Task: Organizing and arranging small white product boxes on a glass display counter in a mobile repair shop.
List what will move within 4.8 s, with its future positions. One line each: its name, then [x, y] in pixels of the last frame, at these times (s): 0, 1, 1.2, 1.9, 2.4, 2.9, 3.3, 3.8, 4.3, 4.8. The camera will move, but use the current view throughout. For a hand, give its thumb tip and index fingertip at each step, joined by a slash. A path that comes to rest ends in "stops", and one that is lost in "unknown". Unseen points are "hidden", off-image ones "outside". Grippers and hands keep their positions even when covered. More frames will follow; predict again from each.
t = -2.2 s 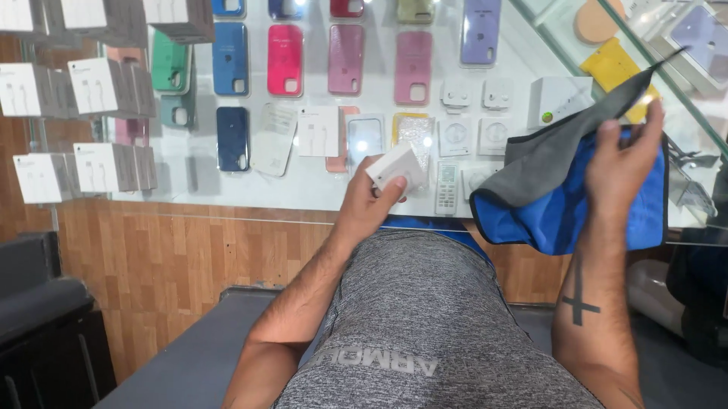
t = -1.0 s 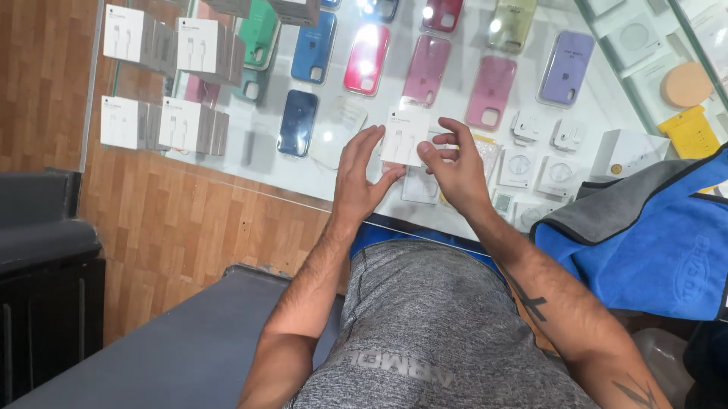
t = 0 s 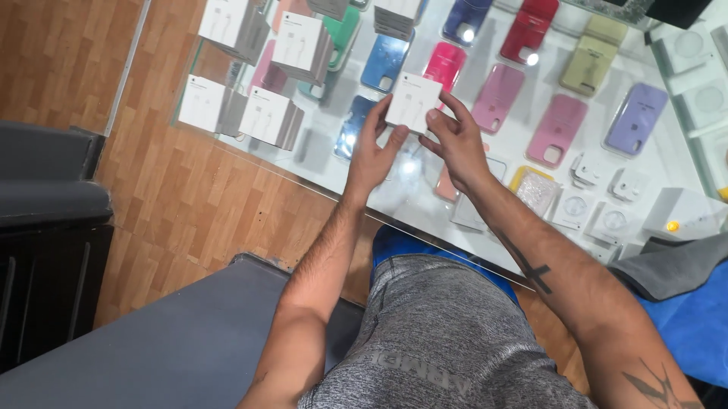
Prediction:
small white cable box: [413, 102] [368, 60] stops
stack of white cable boxes: [413, 108] [370, 67] [374, 71] [385, 75] stops
small white cable box: hidden hidden hidden outside outside outside outside outside outside [673, 182]
left hand: [410, 124]/[391, 94] [358, 75]/[347, 53] [357, 87]/[343, 65] [514, 210]/[514, 196] [632, 291]/[629, 281] [638, 296]/[631, 282] [677, 307]/[672, 291] [613, 296]/[607, 281] [594, 276]/[588, 260] [577, 262]/[576, 248]
right hand: [428, 111]/[440, 90] [384, 67]/[398, 52] [393, 76]/[406, 60] [613, 235]/[615, 211] outside outside outside outside outside [645, 195]/[717, 145]

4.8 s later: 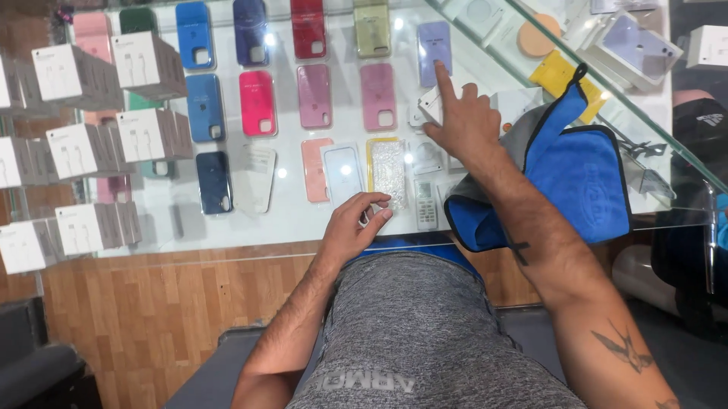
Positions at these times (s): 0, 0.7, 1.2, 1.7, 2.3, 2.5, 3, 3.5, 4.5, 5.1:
blue and grey microfiber cloth: [552, 176] [552, 176] [552, 176] [541, 183] [539, 181] [555, 190] [554, 194] [544, 211] [545, 198] [550, 193]
small white cable box: [436, 105] [450, 107] [415, 144] [423, 152] [434, 154] [452, 158] [441, 167] [435, 175] [423, 188] [424, 175]
left hand: [388, 213]/[390, 200] [433, 126]/[419, 115] [429, 157]/[421, 131] [401, 133]/[439, 128] [423, 157]/[437, 133] [443, 161]/[445, 123] [442, 170]/[441, 133] [437, 195]/[429, 148] [415, 178]/[427, 171] [396, 170]/[422, 164]
right hand: [422, 126]/[442, 61] [474, 116]/[488, 102] [527, 116]/[543, 105] [579, 114]/[574, 113] [591, 162]/[595, 158] [511, 199]/[510, 188] [469, 187]/[461, 166] [450, 187]/[445, 156] [448, 169]/[453, 162] [461, 165]/[464, 143]

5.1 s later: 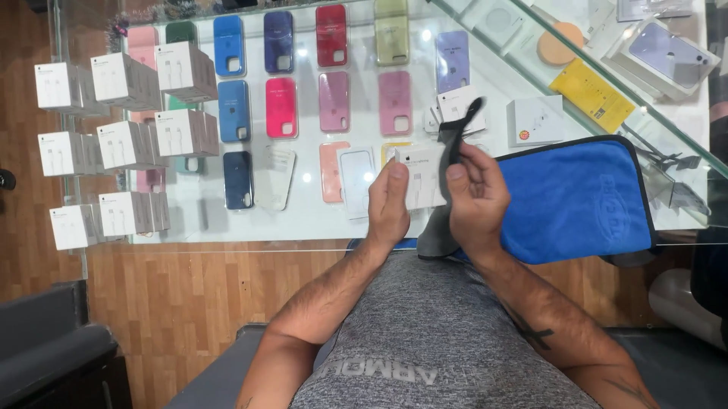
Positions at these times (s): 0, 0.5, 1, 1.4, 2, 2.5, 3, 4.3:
blue and grey microfiber cloth: [552, 199] [538, 204] [449, 239] [434, 249] [430, 187] [418, 222] [518, 216] [480, 225]
small white cable box: [421, 176] [396, 162] [392, 186] [403, 198] [336, 192] [363, 179] [343, 166] [191, 206]
left hand: [392, 170]/[419, 166] [379, 167]/[386, 129] [438, 193]/[410, 153] [443, 209]/[418, 161] [367, 173]/[352, 129] [348, 154]/[363, 147] [327, 155]/[343, 155] [219, 203]/[180, 200]
right hand: [454, 166]/[459, 145] [435, 170]/[438, 147] [452, 185]/[443, 179] [449, 175]/[443, 164] [446, 165]/[445, 152] [427, 177]/[430, 177] [392, 227]/[388, 220] [400, 232]/[395, 219]

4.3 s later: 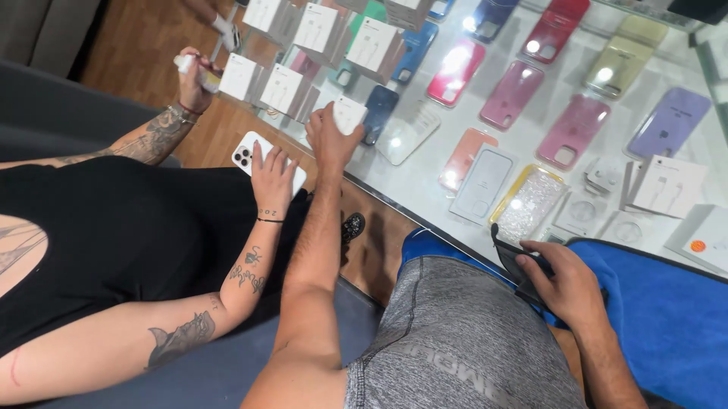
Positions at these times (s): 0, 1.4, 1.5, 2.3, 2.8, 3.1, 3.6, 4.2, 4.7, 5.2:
blue and grey microfiber cloth: [643, 318] outside outside outside outside outside outside outside outside outside
small white cable box: [669, 186] [583, 191] [559, 185] [584, 232] [576, 238] [571, 251] [553, 237] [579, 248] [616, 194] [587, 221]
left hand: [363, 125]/[333, 102] [566, 179]/[589, 163] [545, 167]/[574, 156] [586, 213]/[631, 206] [598, 225]/[624, 226] [599, 227]/[625, 229] [582, 199]/[617, 236] [598, 198]/[625, 225] [597, 158]/[615, 203] [595, 190]/[605, 235]
right hand: [523, 261]/[522, 245] [564, 235]/[628, 199] [564, 241]/[616, 208] [674, 259]/[655, 254] [634, 244]/[642, 236] [627, 251]/[638, 241] [564, 253]/[584, 229] [638, 248]/[622, 214] [573, 259]/[577, 240] [631, 210]/[650, 212]

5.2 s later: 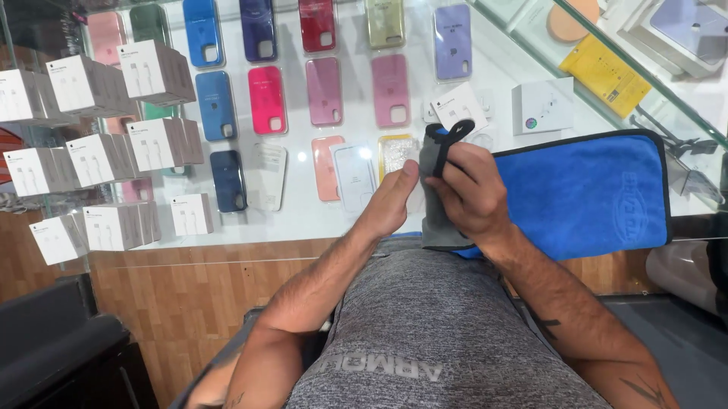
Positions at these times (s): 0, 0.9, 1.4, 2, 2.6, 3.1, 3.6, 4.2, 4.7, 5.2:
blue and grey microfiber cloth: [557, 193] [565, 196] [538, 213] [463, 229] [464, 228] [488, 220] [527, 213] [551, 206] [552, 215] [535, 231]
small white cable box: [419, 182] [411, 148] [399, 167] [246, 215] [179, 218] [172, 220] [179, 222] stops
small white cable box: [460, 108] [460, 108] [460, 108] [460, 108] [460, 108] [460, 108] [460, 108] [462, 113] [450, 173] [416, 175]
left hand: [400, 159]/[439, 183] [405, 153]/[414, 116] [398, 173]/[363, 147] [266, 222]/[225, 207] [200, 222]/[137, 216] [209, 216]/[146, 223] [363, 173]/[355, 164] [459, 147]/[435, 98] [444, 216]/[422, 144] [367, 184]/[415, 139]
right hand: [422, 170]/[435, 162] [445, 160]/[444, 149] [437, 185]/[448, 178] [401, 204]/[407, 196] [402, 193]/[409, 187] [403, 192]/[409, 186] [426, 205]/[429, 200] [598, 184]/[588, 175] [473, 175]/[484, 164] [428, 201]/[428, 187]

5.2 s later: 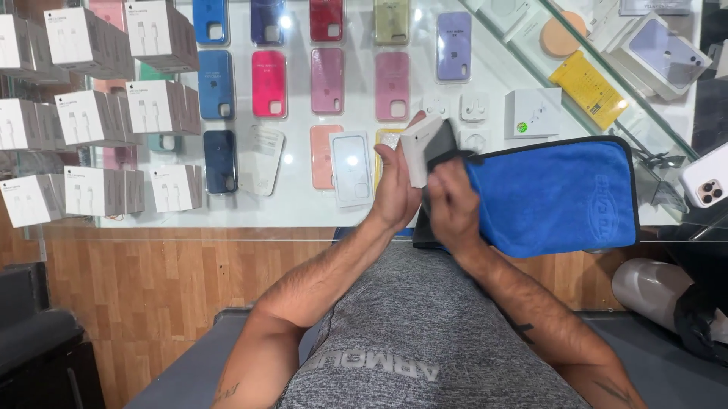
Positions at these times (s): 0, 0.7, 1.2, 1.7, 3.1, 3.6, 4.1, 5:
blue and grey microfiber cloth: [535, 195] [527, 194] [527, 195] [528, 200] [513, 193] [515, 193] [519, 196] [549, 187]
small white cable box: [420, 150] [409, 170] [416, 170] [407, 164] [160, 180] [158, 182] [159, 180] [175, 172]
left hand: [376, 148]/[422, 113] [396, 161]/[432, 148] [405, 157]/[427, 126] [377, 151]/[379, 140] [196, 186]/[122, 173] [192, 187]/[116, 174] [199, 188]/[120, 178] [458, 209]/[450, 162]
right hand: [430, 175]/[430, 162] [412, 186]/[405, 143] [446, 155]/[443, 146] [446, 152]/[443, 141] [430, 159]/[430, 151] [431, 159]/[430, 151] [429, 160]/[428, 152] [503, 151]/[498, 142]

